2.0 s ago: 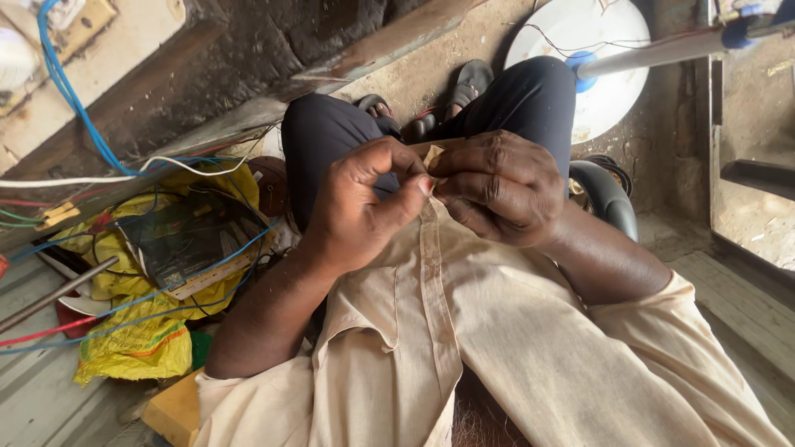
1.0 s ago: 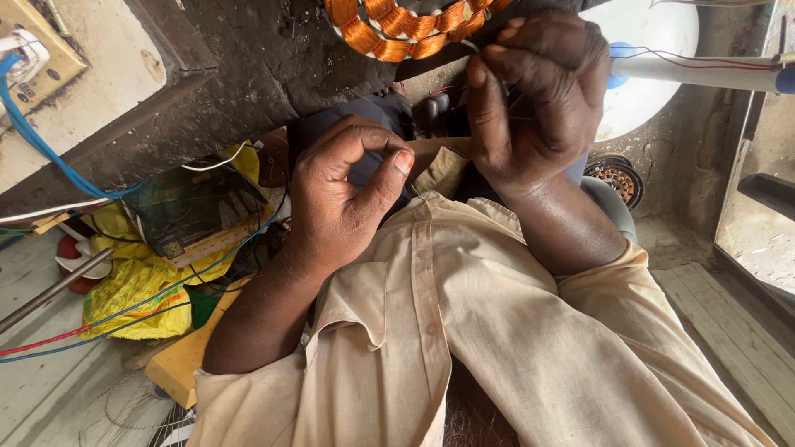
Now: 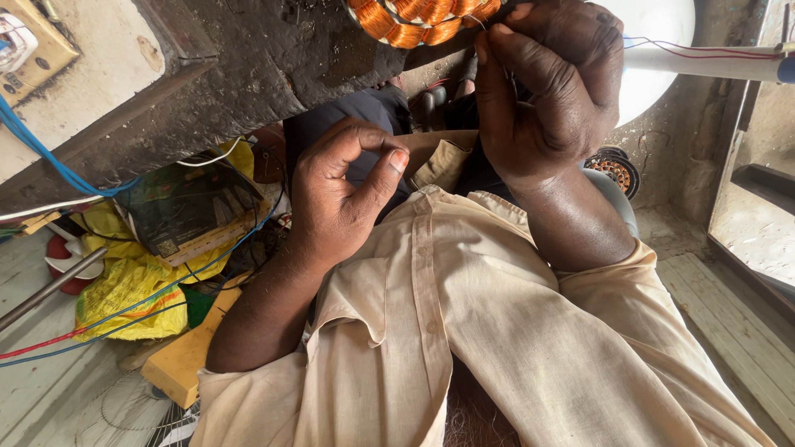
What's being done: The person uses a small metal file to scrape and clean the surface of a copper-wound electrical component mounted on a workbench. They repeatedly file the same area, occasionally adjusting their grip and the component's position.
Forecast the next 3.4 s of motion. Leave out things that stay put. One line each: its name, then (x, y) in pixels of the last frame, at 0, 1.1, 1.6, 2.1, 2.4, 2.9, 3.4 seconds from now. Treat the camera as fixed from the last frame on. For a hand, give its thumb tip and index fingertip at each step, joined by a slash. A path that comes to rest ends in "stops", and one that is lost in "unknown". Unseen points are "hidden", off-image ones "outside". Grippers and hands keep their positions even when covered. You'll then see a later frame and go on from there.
short thin wire piece: (478, 22) hidden hidden hidden hidden (448, 118) (455, 101)
left hand: (401, 152)/(397, 151) (405, 150)/(402, 150) (409, 151)/(405, 151) (411, 150)/(406, 147) (421, 140)/(412, 132) (458, 125)/(441, 103) (450, 108)/(436, 100)
right hand: (482, 35)/(499, 36) (485, 10)/(501, 8) unknown

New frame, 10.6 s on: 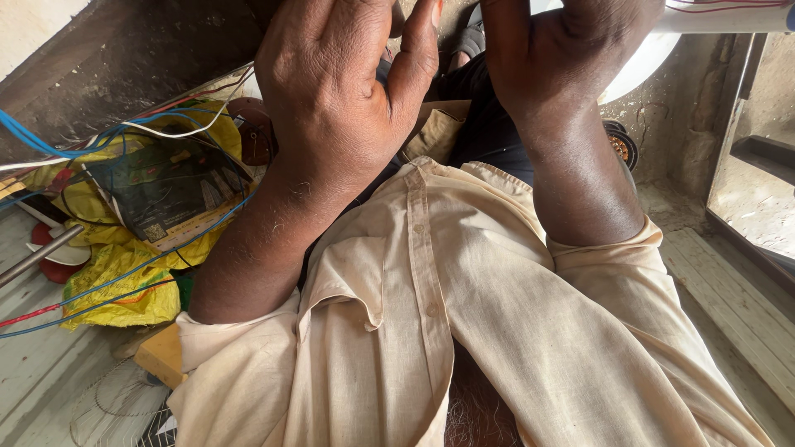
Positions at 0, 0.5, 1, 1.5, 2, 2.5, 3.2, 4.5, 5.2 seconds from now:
short thin wire piece: hidden hidden hidden (456, 59) (442, 57) (444, 60) hidden hidden outside
left hand: (414, 14)/outside (416, 21)/outside (421, 51)/outside (436, 69)/(411, 45) (427, 60)/(403, 57) (433, 56)/(411, 60) (418, 55)/(388, 34) (409, 48)/(389, 33) (411, 45)/(389, 25)

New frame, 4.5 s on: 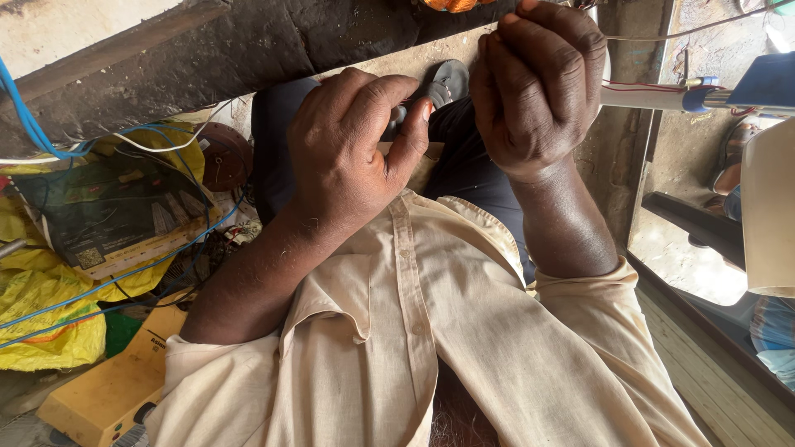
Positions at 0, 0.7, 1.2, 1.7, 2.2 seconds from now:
left hand: (427, 101)/(413, 88) (429, 99)/(414, 82) (467, 33)/outside (447, 44)/outside (460, 40)/outside
right hand: (473, 44)/(490, 34) (507, 22)/(517, 14) (501, 24)/(513, 12) (495, 26)/(511, 23) (496, 27)/(514, 22)

